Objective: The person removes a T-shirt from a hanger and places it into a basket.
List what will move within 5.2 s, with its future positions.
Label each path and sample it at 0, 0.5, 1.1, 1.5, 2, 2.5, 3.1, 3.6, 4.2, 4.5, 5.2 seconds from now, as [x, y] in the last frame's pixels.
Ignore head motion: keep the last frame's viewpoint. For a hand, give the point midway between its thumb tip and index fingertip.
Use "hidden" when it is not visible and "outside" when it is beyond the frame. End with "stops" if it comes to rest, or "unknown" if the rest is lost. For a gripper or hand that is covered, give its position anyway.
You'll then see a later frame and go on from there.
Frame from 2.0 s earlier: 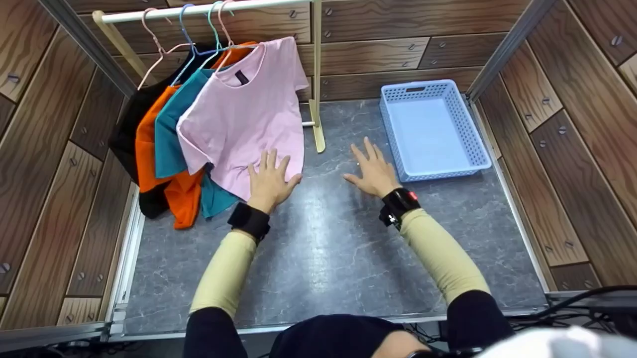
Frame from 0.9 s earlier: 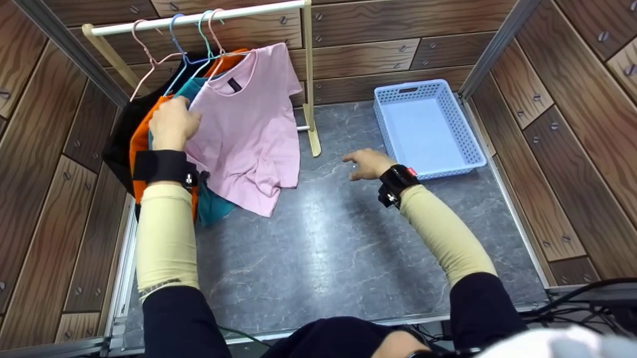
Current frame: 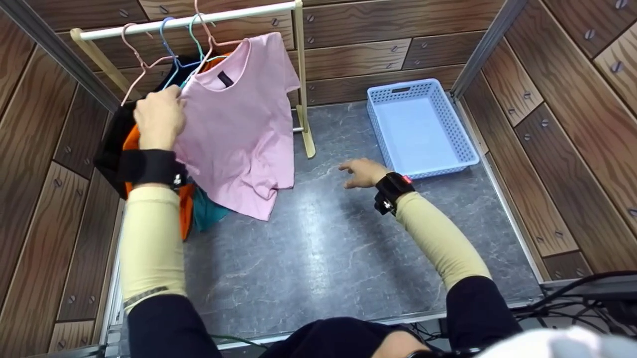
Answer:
pink T-shirt: [239, 123] [248, 166] [320, 165] [321, 172] [322, 171] [311, 170] [313, 178] [307, 196] [314, 194] [313, 198] [305, 210]
pink hanger: [213, 51] [246, 114] [327, 103] [324, 113] [304, 124] [286, 127] [305, 126] [330, 120] [326, 117] [328, 119] [258, 132]
left hand: [197, 108] [205, 139] [285, 132] [318, 126] [311, 129] [292, 137] [307, 134] [334, 127] [333, 126] [333, 127] [269, 139]
right hand: [349, 182] [352, 157] [381, 127] [381, 132] [376, 136] [387, 139] [366, 149] [330, 180] [307, 211] [311, 215] [354, 196]

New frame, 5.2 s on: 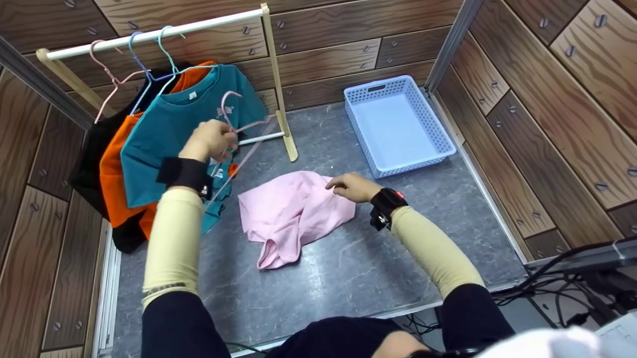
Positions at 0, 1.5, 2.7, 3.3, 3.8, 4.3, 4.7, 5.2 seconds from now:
pink T-shirt: [295, 213] [295, 213] [308, 222] [328, 175] [368, 109] [400, 132] [384, 147] [382, 147]
pink hanger: [237, 139] [260, 75] stops
left hand: [249, 145] [248, 121] [268, 187] [269, 191] [266, 195] [264, 200] [269, 197] [251, 175]
right hand: [339, 195] [323, 194] [327, 211] [345, 162] [394, 105] [401, 133] [389, 158] [393, 143]

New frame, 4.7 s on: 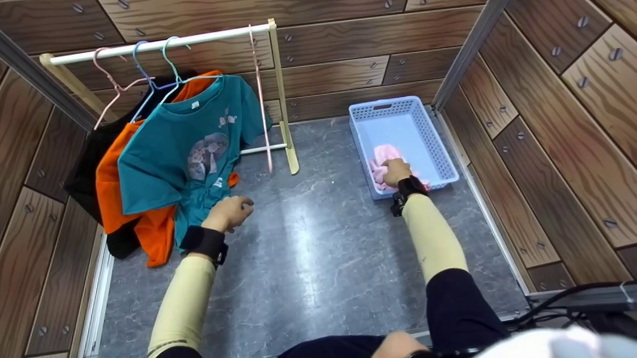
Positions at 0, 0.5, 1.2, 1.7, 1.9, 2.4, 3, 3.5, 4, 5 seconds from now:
teal T-shirt: [190, 149] [190, 149] [196, 152] [205, 150] [203, 150] [198, 147] [199, 180] [220, 193] [279, 210] [281, 209]
teal hanger: [179, 86] [179, 86] [180, 86] [186, 86] [185, 85] [174, 76] [182, 132] [231, 165] [276, 166] [270, 169]
left hand: [266, 211] [248, 188] [171, 127] [185, 127] [180, 124] [159, 117] [157, 156] [203, 174] [247, 174] [277, 178]
right hand: [391, 177] [396, 162] [361, 190] [357, 200] [357, 203] [357, 205] [358, 205] [351, 197] [350, 182] [330, 183]

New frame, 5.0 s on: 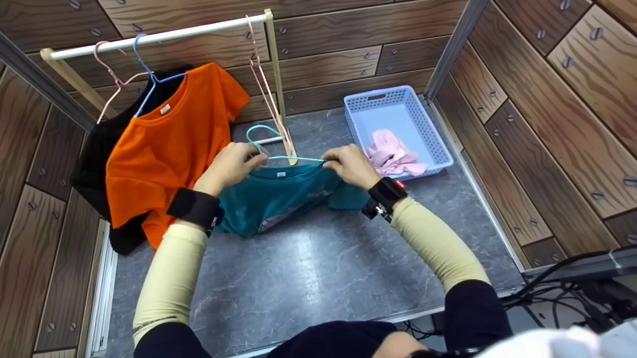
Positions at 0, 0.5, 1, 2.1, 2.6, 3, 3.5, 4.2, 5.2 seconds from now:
teal T-shirt: [284, 197] [281, 196] [282, 197] [284, 216] [279, 215] [273, 215] [273, 215] [273, 215] [278, 211]
teal hanger: [271, 158] [256, 160] [260, 161] [301, 153] [284, 166] [241, 159] [236, 154] [226, 85] [249, 82]
left hand: [278, 166] [260, 167] [265, 168] [303, 158] [288, 166] [246, 160] [240, 156] [237, 82] [247, 73]
right hand: [330, 169] [354, 170] [351, 175] [308, 199] [329, 204] [347, 197] [348, 199] [347, 200] [338, 208]

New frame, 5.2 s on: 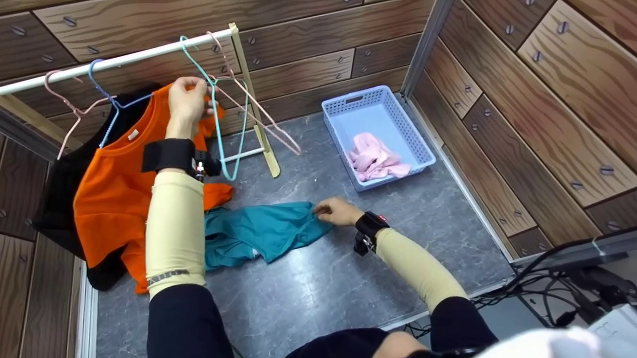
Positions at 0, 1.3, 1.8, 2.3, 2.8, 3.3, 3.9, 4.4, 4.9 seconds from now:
teal T-shirt: [265, 231] [299, 222] [296, 228] [296, 214] [309, 175] [362, 105] [382, 134] [396, 141] [396, 141]
left hand: [217, 91] [242, 198] [245, 202] [245, 201] [240, 202] [228, 207] [227, 211] [222, 203] [146, 171]
right hand: [326, 219] [325, 206] [318, 225] [322, 191] [328, 151] [386, 96] [394, 138] [373, 155] [337, 181]

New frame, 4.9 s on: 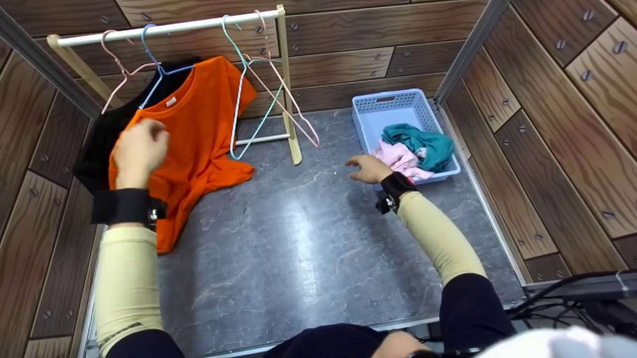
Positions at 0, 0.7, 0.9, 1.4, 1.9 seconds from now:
orange T-shirt: [184, 145] [197, 142] [197, 142] [194, 137] hidden
left hand: [179, 136] [175, 134] [175, 133] [165, 126] unknown
right hand: [357, 176] [349, 191] stops

